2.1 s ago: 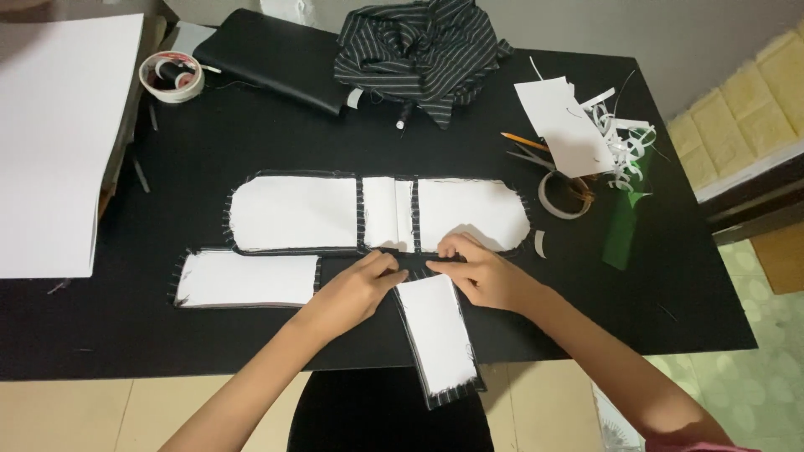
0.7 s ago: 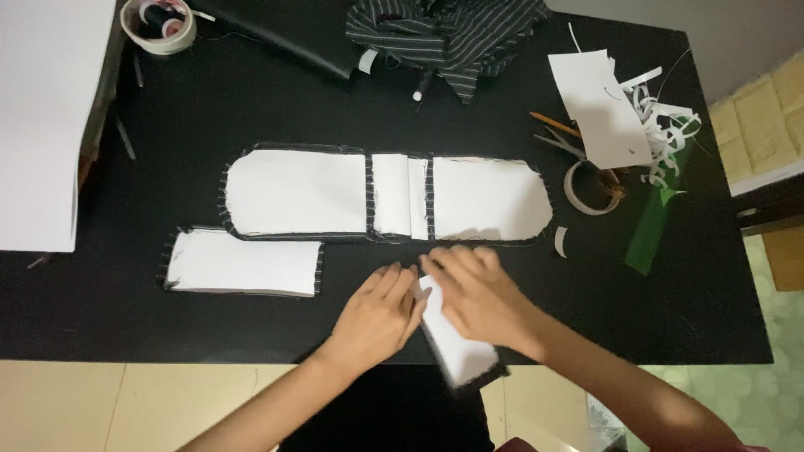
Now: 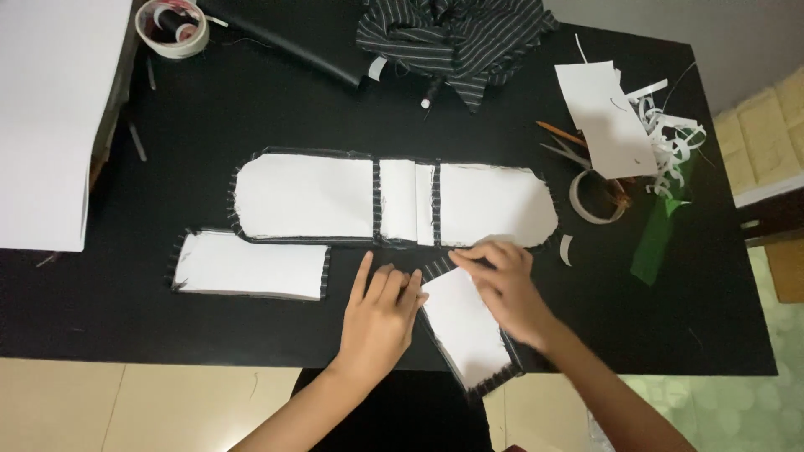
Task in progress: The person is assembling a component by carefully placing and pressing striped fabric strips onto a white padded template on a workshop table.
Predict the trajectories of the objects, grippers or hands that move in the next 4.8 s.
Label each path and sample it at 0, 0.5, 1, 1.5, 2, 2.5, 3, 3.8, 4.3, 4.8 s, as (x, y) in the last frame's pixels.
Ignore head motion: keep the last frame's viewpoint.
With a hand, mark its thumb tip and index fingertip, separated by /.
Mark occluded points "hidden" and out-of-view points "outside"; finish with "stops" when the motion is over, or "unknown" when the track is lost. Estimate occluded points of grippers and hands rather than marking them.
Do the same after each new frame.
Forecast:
rectangular white panel with striped fabric backing: (467, 326) (449, 340) (437, 336) (414, 342) (405, 337) (400, 346) (401, 357) (406, 358) (396, 365) (399, 357)
long rounded white template with striped edging: (397, 201) (397, 201) (397, 201) (405, 201) (400, 212) (394, 221) (389, 228) (388, 230) (387, 235) (386, 243)
left hand: (424, 293)/(417, 272) (419, 290)/(420, 270) (342, 265)/(352, 220) (340, 232)/(349, 221) (332, 254)/(350, 239) (349, 274)/(371, 269) (354, 281)/(364, 277) (374, 300)/(374, 275) (369, 298)/(370, 289) (356, 360)/(371, 294)
right hand: (487, 278)/(451, 256) (462, 272)/(454, 268) (462, 260)/(467, 247) (424, 290)/(429, 274) (451, 259)/(434, 256) (437, 271)/(418, 267) (433, 278)/(419, 284) (436, 281)/(422, 278) (431, 298)/(420, 295) (434, 329)/(424, 315)

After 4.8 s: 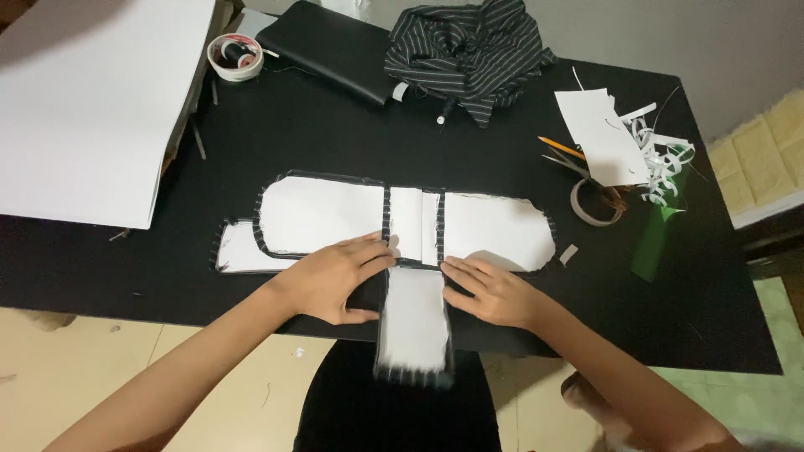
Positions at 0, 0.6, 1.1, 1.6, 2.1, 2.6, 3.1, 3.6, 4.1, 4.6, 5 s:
rectangular white panel with striped fabric backing: (416, 323) (426, 230) (417, 327) (430, 322) (429, 319) (429, 326) (432, 326) (432, 328) (427, 330) (425, 330) (413, 342)
long rounded white template with striped edging: (407, 225) (406, 227) (408, 226) (407, 201) stops
left hand: (379, 318)/(393, 265) (387, 270)/(385, 258) (376, 275)/(387, 267) (387, 239)/(393, 230) (401, 265)/(409, 247) (393, 269)/(404, 270) (393, 275)/(406, 268) (394, 275)/(406, 271) (403, 276)/(408, 270) (390, 284)/(399, 280) (362, 274)/(390, 253)
right hand: (447, 303)/(438, 290) (437, 265)/(456, 271) (452, 286)/(442, 287) (460, 279)/(441, 275) (455, 262)/(445, 244) (450, 261)/(448, 269) (451, 262)/(441, 263) (447, 268)/(441, 270) (447, 271)/(446, 271) (456, 276)/(441, 278) (446, 376)/(439, 296)

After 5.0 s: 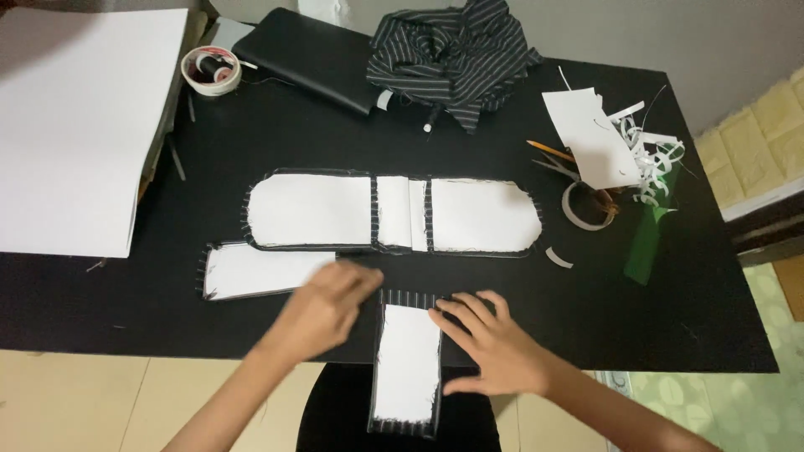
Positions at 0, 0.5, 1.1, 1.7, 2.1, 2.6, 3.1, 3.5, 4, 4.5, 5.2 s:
rectangular white panel with striped fabric backing: (407, 363) (372, 342) (434, 254) (429, 248) (430, 238) (430, 242) (432, 242) (435, 241) (430, 342) (433, 321) (424, 311)
long rounded white template with striped edging: (396, 212) (398, 214) (405, 222) (405, 227) (404, 229) (411, 222) (414, 219) (416, 216) (405, 235) (400, 213) (396, 175)
left hand: (351, 296)/(379, 274) (349, 245)/(370, 231) (358, 258)/(384, 243) (369, 277)/(380, 267) (338, 266)/(350, 257) (377, 197)/(396, 202) (397, 203)/(447, 192) (408, 182)/(457, 165) (287, 204)/(306, 192) (401, 302)/(388, 256) (390, 256)/(392, 249)
right hand: (442, 397)/(432, 314) (389, 393)/(398, 325) (462, 260)/(459, 255) (440, 270)/(444, 251) (451, 261)/(453, 239) (452, 264)/(448, 243) (451, 261)/(447, 243) (452, 260)/(446, 240) (451, 306)/(424, 307) (453, 247)/(440, 232) (437, 257)/(437, 251)

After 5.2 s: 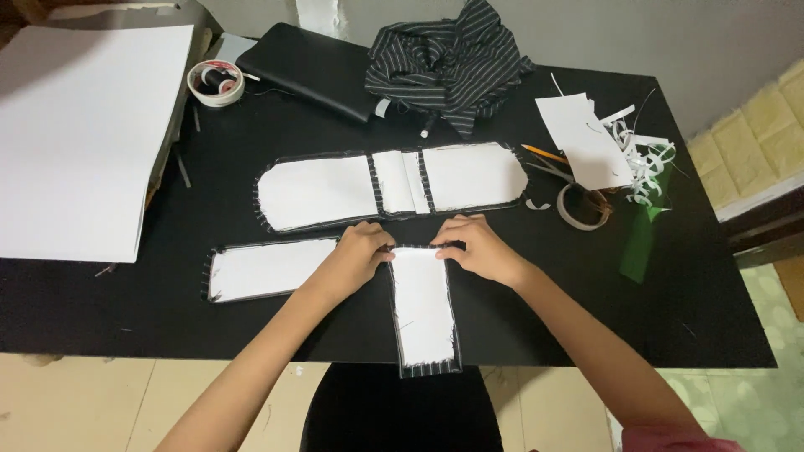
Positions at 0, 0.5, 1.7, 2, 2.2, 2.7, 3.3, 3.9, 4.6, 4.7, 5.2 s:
rectangular white panel with striped fabric backing: (423, 309) (424, 313) (433, 315) (432, 313) (429, 315) (439, 232) (433, 230) (439, 239) (447, 275) stops
left hand: (390, 255)/(391, 249) (383, 265)/(391, 262) (404, 283)/(396, 268) (408, 281)/(399, 258) (398, 279)/(406, 260) (414, 177)/(422, 191) (409, 162)/(434, 172) (456, 200)/(445, 175) (426, 228)/(428, 228) (424, 230)/(425, 232) (415, 234)/(422, 235)
right hand: (435, 255)/(435, 250) (438, 253)/(430, 255) (441, 252)/(433, 259) (443, 251)/(436, 248) (439, 257)/(436, 254) (464, 181)/(463, 173) (465, 183)/(455, 186) (465, 198)/(458, 180) (459, 223)/(456, 223) (459, 227)/(455, 226) (456, 223)/(452, 228)

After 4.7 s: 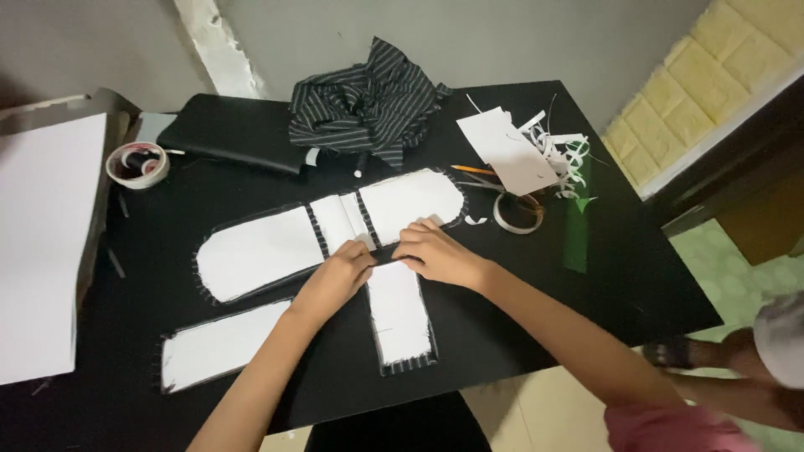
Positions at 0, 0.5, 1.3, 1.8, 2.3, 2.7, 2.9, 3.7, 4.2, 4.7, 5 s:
left hand: (369, 270)/(372, 273) (362, 276)/(370, 276) (381, 292)/(375, 269) (380, 285)/(373, 261) (366, 282)/(377, 268) (366, 278)/(377, 266) (366, 276)/(376, 267) (367, 281)/(376, 271) (374, 291)/(373, 284) (388, 305)/(377, 274) (386, 304)/(372, 276)
right hand: (404, 260)/(400, 259) (399, 258)/(396, 263) (413, 267)/(402, 270) (408, 270)/(400, 260) (405, 260)/(396, 263) (404, 260)/(397, 263) (403, 268)/(398, 268) (398, 270)/(402, 272) (408, 274)/(400, 273) (417, 278)/(403, 253) (415, 280)/(405, 270)

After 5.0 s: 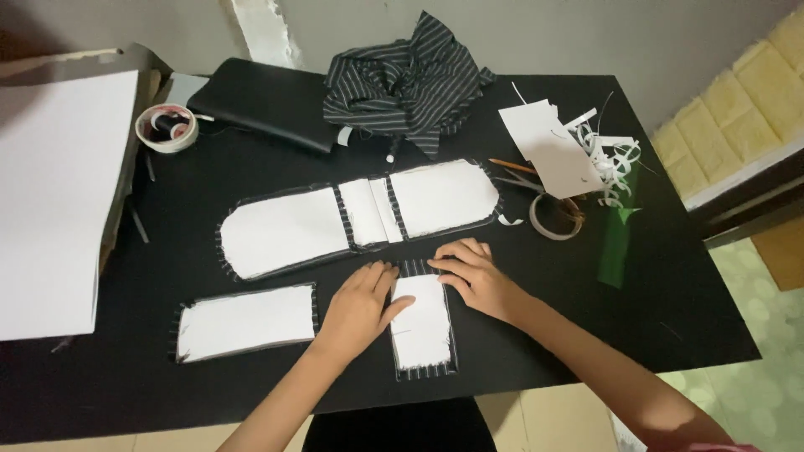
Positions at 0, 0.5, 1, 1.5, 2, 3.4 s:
rectangular white panel with striped fabric backing: (421, 319) (420, 323) (419, 320) (422, 320) (426, 325) (403, 327)
left hand: (408, 302)/(396, 271) (407, 298)/(409, 269) (411, 298)/(402, 269) (411, 307)/(403, 270) (415, 309)/(397, 270) (339, 284)/(345, 227)
right hand: (440, 279)/(431, 267) (412, 291)/(409, 264) (418, 285)/(406, 263) (439, 287)/(439, 257) (416, 303)/(411, 267) (447, 337)/(440, 324)

